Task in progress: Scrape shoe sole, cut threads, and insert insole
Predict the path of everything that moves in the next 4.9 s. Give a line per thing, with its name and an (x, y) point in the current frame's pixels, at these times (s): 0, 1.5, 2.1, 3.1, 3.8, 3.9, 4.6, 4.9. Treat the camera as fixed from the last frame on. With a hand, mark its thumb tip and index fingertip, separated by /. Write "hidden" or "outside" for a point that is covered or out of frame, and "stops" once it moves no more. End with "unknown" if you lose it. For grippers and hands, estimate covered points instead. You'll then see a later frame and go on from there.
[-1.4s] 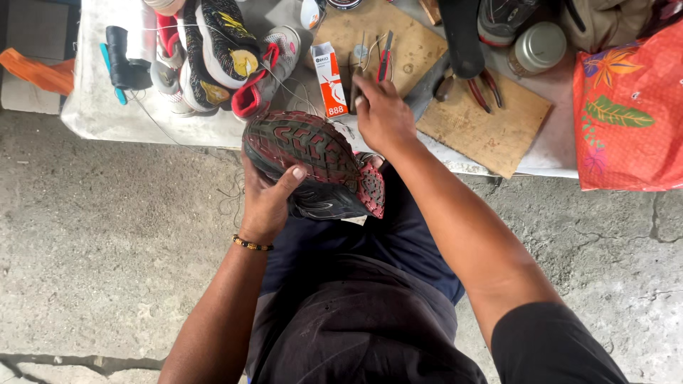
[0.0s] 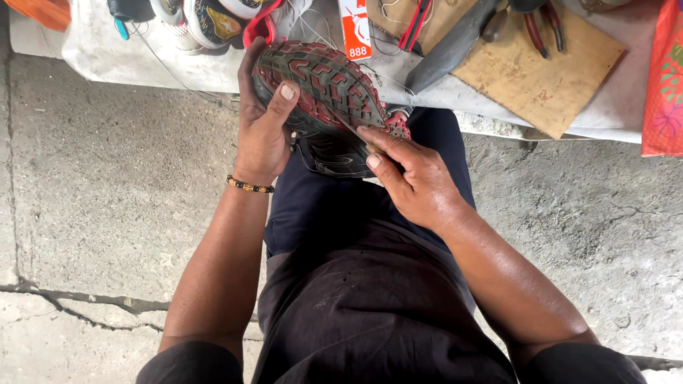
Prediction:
wooden-handled awl: (371, 146) (370, 144) (354, 133) (351, 139) (359, 137) (369, 139) outside (444, 4)
left hand: (292, 86)/(258, 40) (293, 90)/(267, 45) (291, 86)/(262, 45) (294, 82)/(263, 45) (296, 81)/(267, 39) (294, 78)/(264, 37) (301, 79)/(275, 35) (296, 78)/(270, 34)
right hand: (371, 160)/(361, 130) (378, 156)/(364, 129) (364, 152)/(352, 124) (358, 163)/(353, 128) (371, 158)/(361, 130) (383, 156)/(370, 127) (445, 15)/outside (435, 13)/outside

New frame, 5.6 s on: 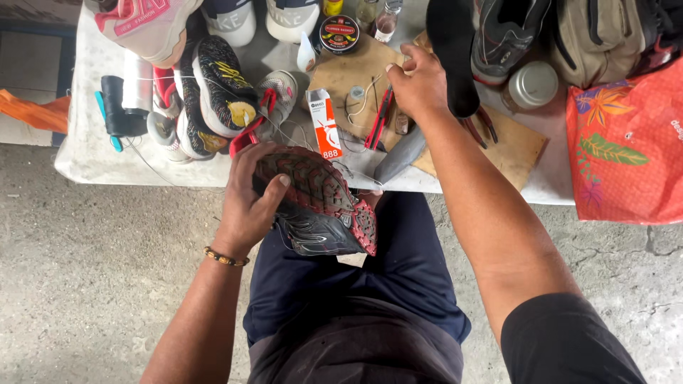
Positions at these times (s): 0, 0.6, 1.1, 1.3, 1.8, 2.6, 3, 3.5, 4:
black shoe with red and black tread: (315, 201) (318, 196) (328, 206) stops
wooden-handled awl: (402, 119) (402, 119) (402, 119) (402, 119) (402, 119) hidden hidden (402, 97) (429, 107)
small clear pinkish glass bottle: (386, 23) (393, 22) (390, 76) (390, 76) (390, 76) (391, 75) (383, 74) (377, 77) (371, 82)
small metal bottle cap: (393, 4) (396, 6) (390, 63) hidden hidden hidden hidden hidden hidden
left hand: (284, 177)/(275, 146) (284, 155)/(267, 119) (376, 61)/(381, 20) (385, 114)/(365, 98) (388, 107)/(358, 119) (359, 109)/(359, 94) (345, 93)/(351, 91) (375, 98)/(369, 66) (366, 93)/(366, 76)
right hand: (392, 65)/(400, 47) (379, 31)/(406, 0) (365, 89)/(377, 80) (355, 151)/(356, 134) (354, 146)/(371, 135) (380, 75)/(382, 58) (372, 85)/(380, 56) (388, 113)/(409, 102) (434, 119)/(430, 128)

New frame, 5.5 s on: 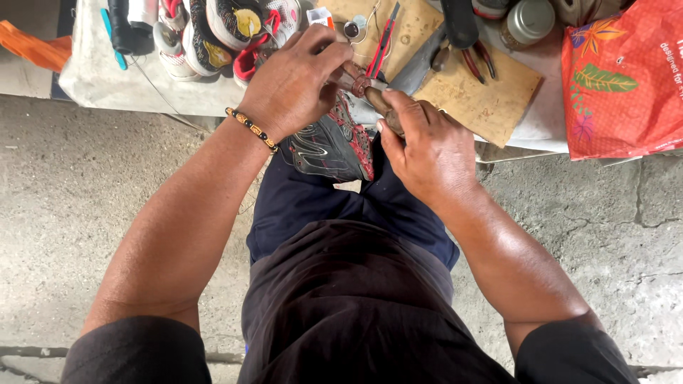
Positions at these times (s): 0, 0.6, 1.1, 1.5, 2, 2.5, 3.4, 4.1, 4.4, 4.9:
wooden-handled awl: (381, 105) (378, 113) (378, 112) (378, 114) (378, 122) (377, 123) (381, 123) (389, 134) (397, 131) (376, 119)
small clear pinkish glass bottle: (350, 78) (340, 73) (331, 72) (330, 66) (334, 78) (334, 87) (324, 76) (318, 75) (304, 64) (331, 79)
left hand: (321, 85)/(349, 58) (314, 71)/(344, 49) (312, 82)/(339, 53) (312, 75)/(345, 41) (316, 50)/(343, 38) (321, 52)/(347, 45) (307, 40)/(326, 38) (305, 40)/(323, 35) (284, 34)/(302, 27) (321, 45)/(337, 43)
right hand: (384, 123)/(391, 93) (378, 130)/(383, 104) (378, 132)/(386, 104) (378, 133)/(382, 107) (375, 138)/(382, 111) (375, 142)/(380, 114) (380, 149)/(388, 120) (394, 151)/(388, 135) (408, 147)/(400, 133) (375, 142)/(382, 111)

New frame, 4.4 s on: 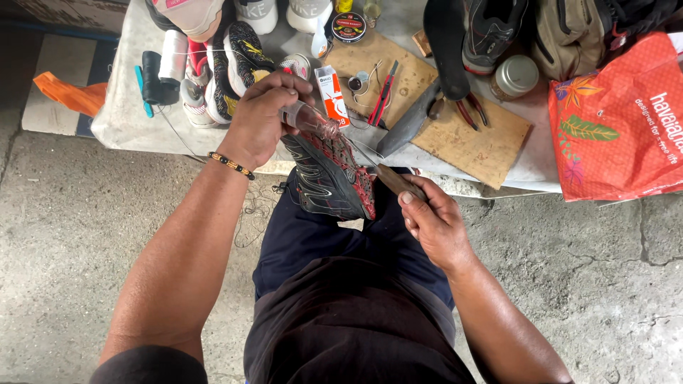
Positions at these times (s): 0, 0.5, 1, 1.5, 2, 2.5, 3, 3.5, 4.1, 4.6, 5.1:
wooden-handled awl: (394, 181) (374, 174) (378, 178) (392, 189) (373, 190) (362, 175) (356, 173) (360, 180) (359, 177) (349, 168) (363, 184)
small clear pinkish glass bottle: (311, 119) (334, 134) (338, 142) (303, 103) (306, 101) stops
left hand: (294, 96)/(310, 89) (326, 106)/(340, 104) (329, 109)/(344, 109) (284, 65)/(296, 72) (293, 63)/(298, 65) (289, 62)/(299, 68) (290, 63)/(299, 69) stops
right hand: (405, 193)/(398, 179) (374, 190)/(380, 163) (385, 192)/(379, 176) (405, 203)/(395, 190) (369, 198)/(371, 188) (357, 183)/(359, 163) (353, 181)/(354, 160) (357, 188)/(360, 166) (355, 184)/(358, 162) (345, 175)/(348, 155) (360, 193)/(363, 172)

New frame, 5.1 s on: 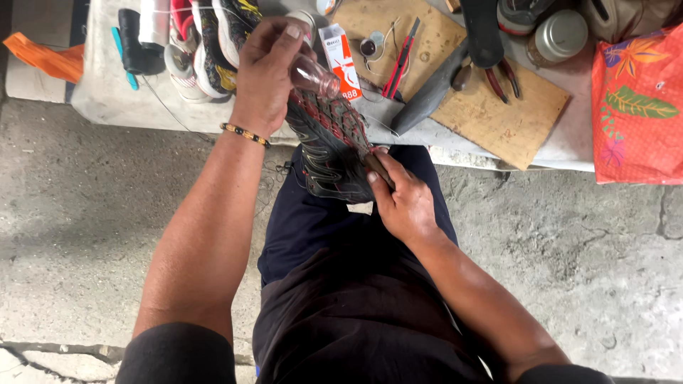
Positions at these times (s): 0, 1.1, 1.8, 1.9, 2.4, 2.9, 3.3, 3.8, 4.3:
wooden-handled awl: (376, 166) (360, 136) (388, 147) (401, 152) (440, 155) (381, 156) (381, 157) (384, 160) (380, 164)
small clear pinkish glass bottle: (314, 77) (332, 107) (330, 99) (327, 95) (313, 78) stops
left hand: (296, 26)/(304, 32) (329, 53)/(334, 55) (316, 44)/(327, 47) (315, 43)/(326, 43) (292, 29)/(304, 32) stops
right hand: (372, 176)/(375, 152) (358, 145)/(370, 114) (396, 156)/(388, 147) (412, 163)/(404, 151) (456, 169)/(452, 157) (384, 163)/(382, 146) (383, 165)/(381, 147) (385, 170)/(385, 148) (378, 174)/(378, 150)

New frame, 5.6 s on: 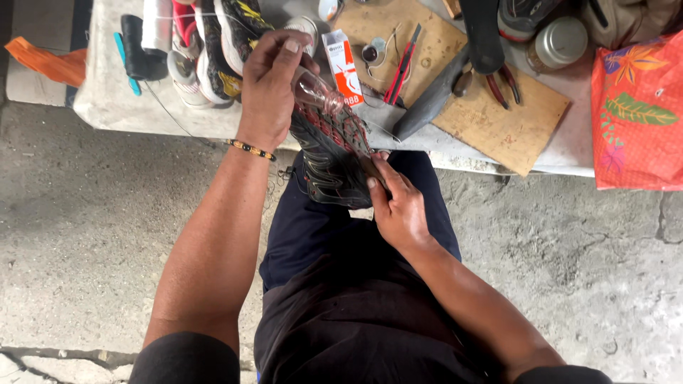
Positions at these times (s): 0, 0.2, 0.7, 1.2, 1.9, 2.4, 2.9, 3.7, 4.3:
wooden-handled awl: (371, 171) (373, 169) (373, 156) (371, 157) (385, 168) (398, 159) (379, 157) (417, 172) (377, 152)
small clear pinkish glass bottle: (317, 92) (318, 94) (317, 91) (318, 91) (319, 93) (331, 104) (348, 126) (310, 81) (312, 87)
left hand: (297, 40)/(309, 42) (297, 43)/(309, 44) (296, 40)/(307, 42) (297, 38)/(309, 40) (300, 39)/(312, 42) (318, 51)/(327, 51) (344, 65)/(353, 68) (283, 25)/(294, 24) (286, 32)/(298, 35)
right hand: (375, 182)/(377, 155) (377, 180)/(379, 157) (376, 166)/(374, 143) (373, 167)/(372, 145) (386, 177)/(386, 151) (399, 172)/(401, 147) (383, 166)/(385, 148) (429, 180)/(423, 165) (378, 162)/(374, 140)

